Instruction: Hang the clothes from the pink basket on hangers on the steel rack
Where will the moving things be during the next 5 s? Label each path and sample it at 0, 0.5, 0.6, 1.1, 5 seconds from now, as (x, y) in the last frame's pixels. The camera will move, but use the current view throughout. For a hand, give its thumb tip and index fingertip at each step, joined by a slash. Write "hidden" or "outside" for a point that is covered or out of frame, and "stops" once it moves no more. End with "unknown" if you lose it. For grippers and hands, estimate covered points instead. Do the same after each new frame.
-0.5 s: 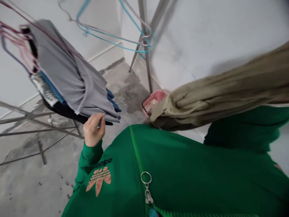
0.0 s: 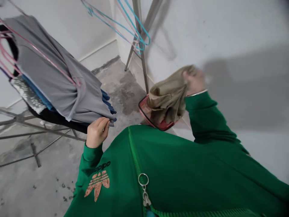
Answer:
olive-brown garment: (168, 99) (145, 120) (145, 120) hidden hidden
gray garment: (56, 75) (56, 75) (56, 75) (72, 96) hidden
left hand: (109, 123)/(111, 120) (36, 121)/(43, 115) (35, 103)/(35, 92) (51, 82)/(27, 63) (50, 121)/(52, 116)
right hand: (183, 73)/(181, 71) (132, 108)/(131, 107) (114, 100)/(110, 96) (64, 80)/(60, 81) unknown

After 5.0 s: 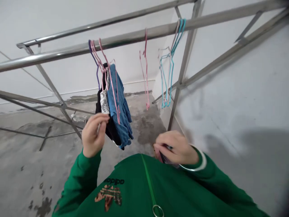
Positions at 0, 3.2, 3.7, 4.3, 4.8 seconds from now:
blue shirt: (120, 108) hidden hidden hidden (172, 153)
black garment with white lace: (106, 107) (106, 107) (106, 107) (106, 107) (121, 112)
left hand: (107, 122)/(111, 119) (145, 147)/(144, 146) (140, 145)/(139, 144) (135, 144)/(136, 143) (118, 108)/(117, 99)

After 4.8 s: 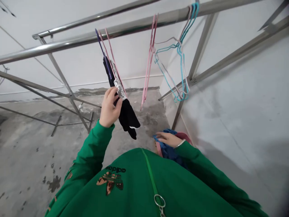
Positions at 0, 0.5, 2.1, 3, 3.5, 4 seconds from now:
blue shirt: (171, 148) (170, 140) stops
black garment with white lace: (123, 102) (116, 97) (127, 116) hidden hidden hidden
pink hanger: (108, 60) (108, 60) (103, 83) (126, 91) stops
left hand: (120, 99)/(120, 90) (117, 97)/(113, 99) (106, 100)/(109, 98) (121, 118)/(122, 107) (121, 118)/(124, 111) (109, 117)/(112, 110)
right hand: (158, 139)/(155, 134) (141, 132)/(137, 129) (123, 116)/(126, 107) unknown

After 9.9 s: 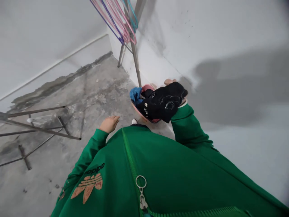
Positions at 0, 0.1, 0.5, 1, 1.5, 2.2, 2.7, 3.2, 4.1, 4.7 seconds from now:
black garment with rhinestones: hidden hidden (120, 165) (70, 170) (73, 176) (89, 156) (83, 158) (69, 156) (91, 140) (82, 133)
purple hanger: (111, 23) (111, 23) (111, 23) (111, 23) (111, 23) (75, 3) (88, 72) (106, 125) (90, 129) (90, 111)
left hand: (118, 121)/(120, 118) (118, 117)/(121, 111) (107, 147)/(108, 140) (35, 180)/(42, 173) (37, 179)/(45, 169) (64, 155)/(70, 150) (53, 153)/(59, 148) (36, 150)/(41, 148) (57, 157)/(56, 146) (70, 146)/(66, 140)

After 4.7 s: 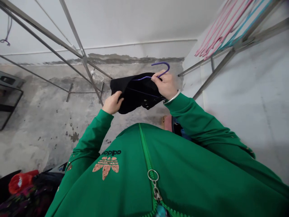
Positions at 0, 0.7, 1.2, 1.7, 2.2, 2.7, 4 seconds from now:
black garment with rhinestones: (135, 93) (131, 107) (123, 104) (129, 110) (127, 100) (133, 101) (142, 103)
purple hanger: (147, 84) (144, 88) (150, 86) (142, 101) (127, 90) (136, 88) (145, 91)
left hand: (121, 97)/(120, 92) (126, 87)/(126, 87) (123, 86)/(123, 87) (118, 99)/(117, 101) (112, 90)/(111, 94) (119, 87)/(117, 88) (107, 82)/(108, 84)
right hand: (152, 77)/(150, 80) (162, 75)/(162, 71) (134, 104)/(133, 102) (145, 93)/(141, 90) (160, 90)/(156, 87) (158, 95)/(156, 91) (171, 105)/(167, 105)

